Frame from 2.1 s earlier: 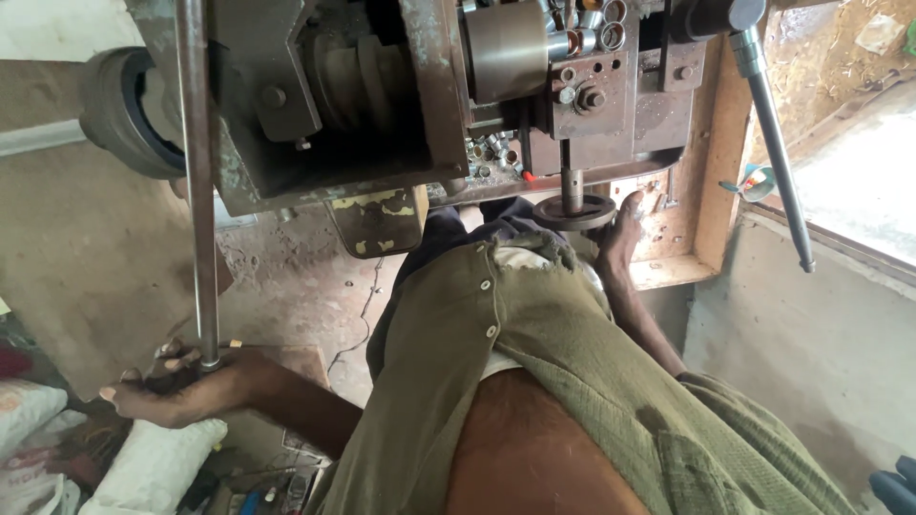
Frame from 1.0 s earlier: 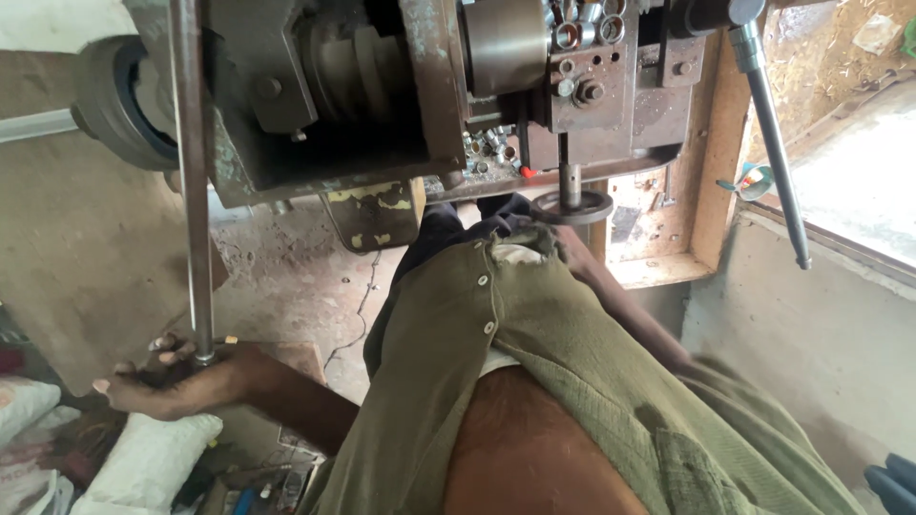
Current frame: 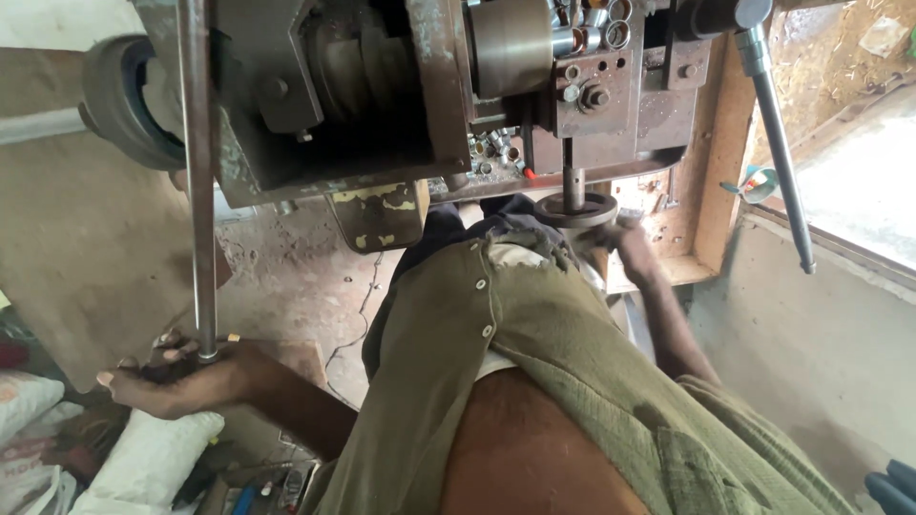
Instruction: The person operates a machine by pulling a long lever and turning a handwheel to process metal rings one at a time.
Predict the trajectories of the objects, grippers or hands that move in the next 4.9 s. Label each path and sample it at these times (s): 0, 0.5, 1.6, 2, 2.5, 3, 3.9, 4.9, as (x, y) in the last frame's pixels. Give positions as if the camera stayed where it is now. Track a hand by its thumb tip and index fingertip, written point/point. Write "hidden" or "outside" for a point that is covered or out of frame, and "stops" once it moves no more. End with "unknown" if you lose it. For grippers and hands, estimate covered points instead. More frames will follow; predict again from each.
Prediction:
long steel lever: (200, 169) (204, 172) (203, 174) (221, 183) (208, 178) stops
left hand: (162, 352)/(110, 380) (140, 390)/(113, 366) (167, 355)/(110, 380) (181, 374)/(145, 379) (166, 357)/(116, 381) (156, 365)/(112, 381) (149, 380)/(123, 372) (162, 364)/(111, 376)
right hand: (596, 228)/(579, 221) (630, 200)/(591, 206) (574, 214)/(567, 214) (559, 221)/(551, 212) (590, 225)/(585, 212) (639, 200)/(592, 203) (553, 230)/(545, 221) (591, 225)/(585, 214)

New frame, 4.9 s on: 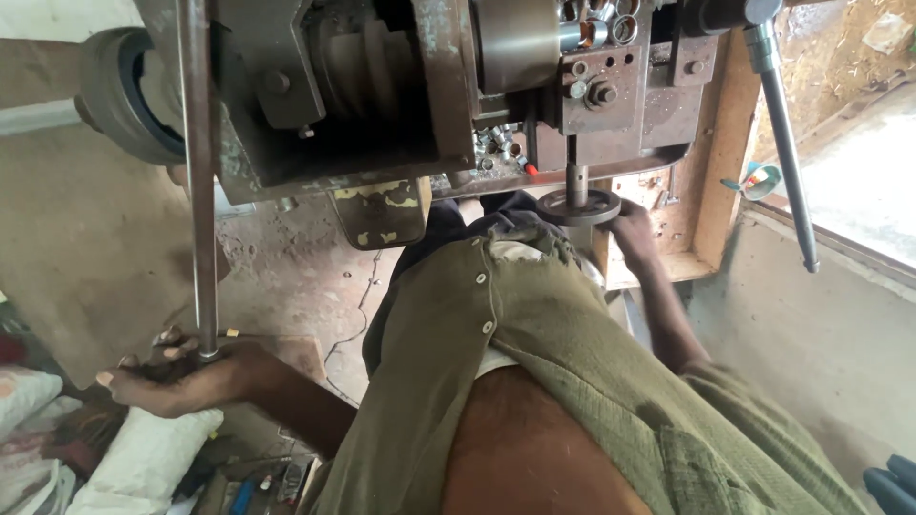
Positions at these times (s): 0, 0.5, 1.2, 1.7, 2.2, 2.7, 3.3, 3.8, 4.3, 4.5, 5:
long steel lever: (200, 167) (198, 170) (202, 167) (202, 165) (198, 167) (195, 170) (200, 169) (201, 172) (208, 167) (221, 169) (204, 173)
left hand: (156, 361)/(104, 374) (158, 360)/(104, 375) (166, 351)/(113, 376) (163, 351)/(113, 374) (153, 350)/(101, 383) (156, 364)/(108, 381) (158, 357)/(105, 379) (163, 352)/(106, 381) (163, 361)/(126, 366) (194, 345)/(139, 369) (162, 357)/(115, 380)
right hand: (590, 219)/(583, 208) (640, 193)/(595, 198) (621, 201)/(583, 207) (580, 234)/(568, 226) (585, 232)/(558, 219) (585, 219)/(566, 219) (644, 189)/(594, 196) (567, 217)/(552, 210) (557, 224)/(552, 213) (564, 213)/(556, 202) (568, 217)/(561, 206)

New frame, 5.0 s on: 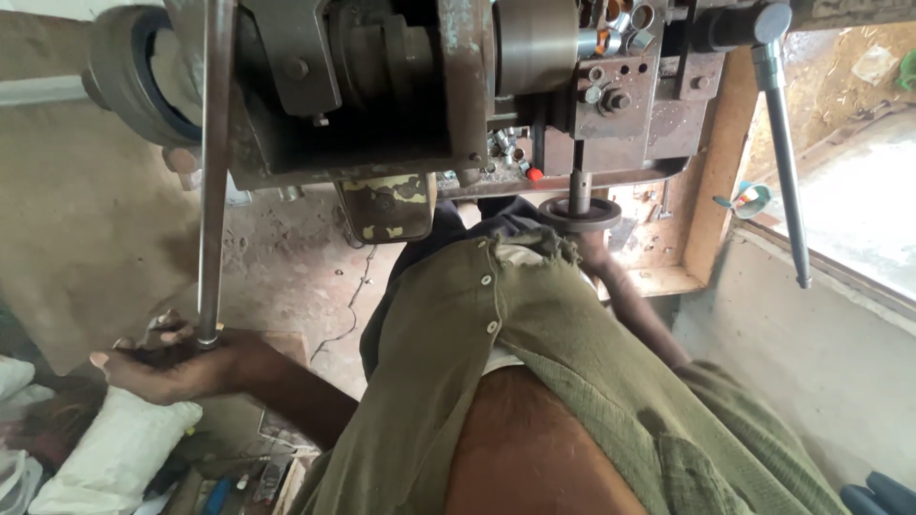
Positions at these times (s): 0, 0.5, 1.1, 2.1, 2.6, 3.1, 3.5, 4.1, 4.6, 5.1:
left hand: (161, 342)/(112, 363) (163, 338)/(117, 357) (162, 343)/(111, 359) (162, 331)/(109, 356) (169, 327)/(117, 355) (174, 329)/(118, 354) (170, 339)/(121, 355) (170, 333)/(113, 356) (170, 315)/(108, 359) (176, 321)/(114, 358)
right hand: (570, 225)/(564, 214) (654, 202)/(601, 203) (620, 213)/(580, 215) (572, 242)/(555, 223) (600, 218)/(582, 225) (652, 201)/(601, 205) (649, 203)/(600, 206) (579, 248)/(568, 246) (564, 233)/(554, 223) (594, 223)/(575, 226)

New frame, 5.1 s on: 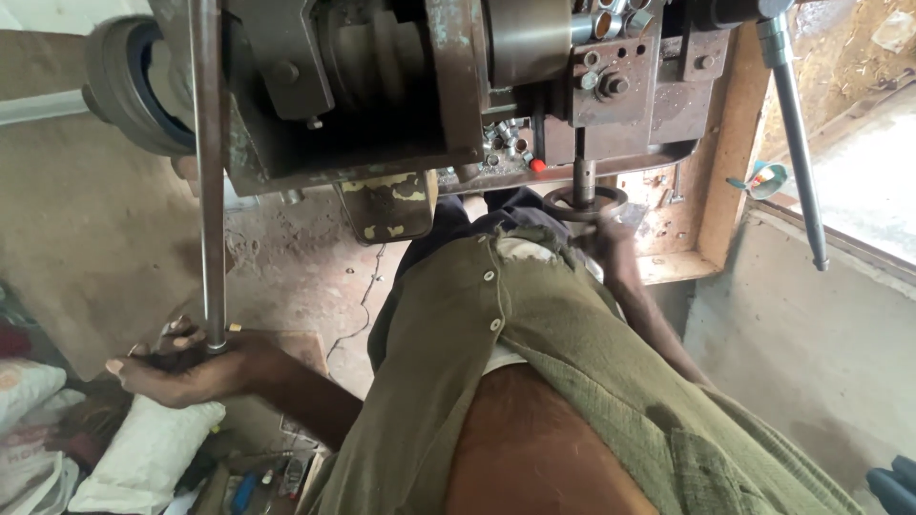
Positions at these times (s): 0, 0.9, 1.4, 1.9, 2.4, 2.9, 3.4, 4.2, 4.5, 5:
long steel lever: (210, 159) (215, 161) (216, 164) (216, 164) (214, 164) (220, 159) (225, 155) (222, 159) (235, 163) (217, 162)
left hand: (179, 330)/(120, 369) (175, 340)/(125, 367) (179, 339)/(128, 370) (179, 340)/(122, 377) (172, 354)/(123, 375) (171, 351)/(118, 365) (175, 349)/(127, 367) (199, 332)/(138, 368) (191, 334)/(139, 383) (168, 347)/(118, 373)
right hand: (598, 212)/(580, 216) (644, 192)/(595, 198) (601, 229)/(587, 228) (583, 221)/(568, 213) (576, 217)/(563, 224) (664, 186)/(610, 193) (663, 183)/(606, 192) (561, 224)/(554, 216) (571, 221)/(563, 206) (564, 224)/(559, 206)

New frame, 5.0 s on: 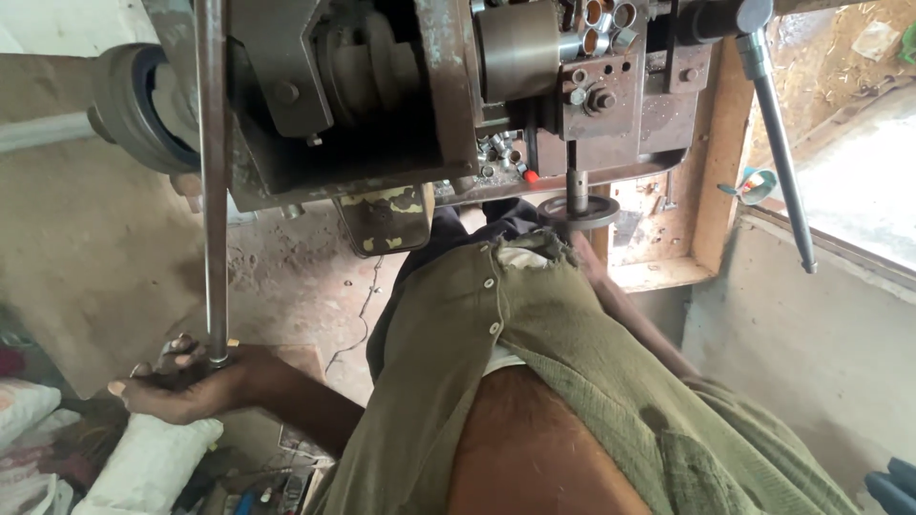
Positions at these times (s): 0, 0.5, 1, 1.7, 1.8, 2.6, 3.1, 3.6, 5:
right hand: (558, 231)/(553, 214) (651, 191)/(601, 195) (639, 186)/(592, 196) (584, 238)/(568, 230) (560, 224)/(554, 211) (562, 226)/(557, 214) (647, 189)/(598, 195) (624, 201)/(582, 203) (562, 222)/(557, 214)

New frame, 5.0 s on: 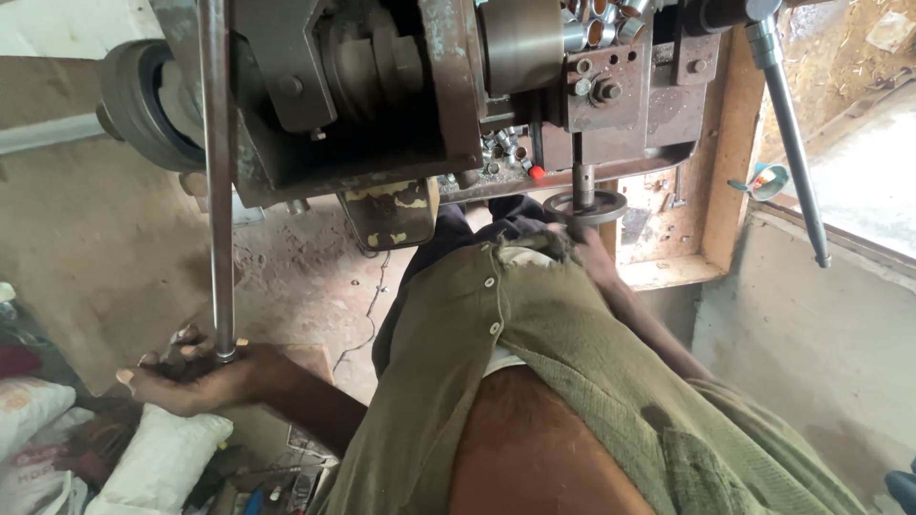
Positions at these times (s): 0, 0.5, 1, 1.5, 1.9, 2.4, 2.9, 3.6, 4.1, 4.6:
left hand: (180, 347)/(132, 375) (187, 342)/(136, 376) (185, 346)/(135, 377) (204, 344)/(146, 369) (179, 359)/(136, 370) (150, 372)/(163, 350) (173, 356)/(128, 373) (185, 360)/(139, 381) (208, 354)/(171, 362) (179, 349)/(134, 371)
right hand: (567, 221)/(562, 213) (654, 189)/(609, 201) (618, 203)/(578, 203) (569, 230)/(564, 226) (570, 222)/(560, 213) (572, 224)/(566, 217) (652, 183)/(605, 190) (581, 203)/(575, 207) (583, 210)/(574, 205) (578, 213)/(571, 205)

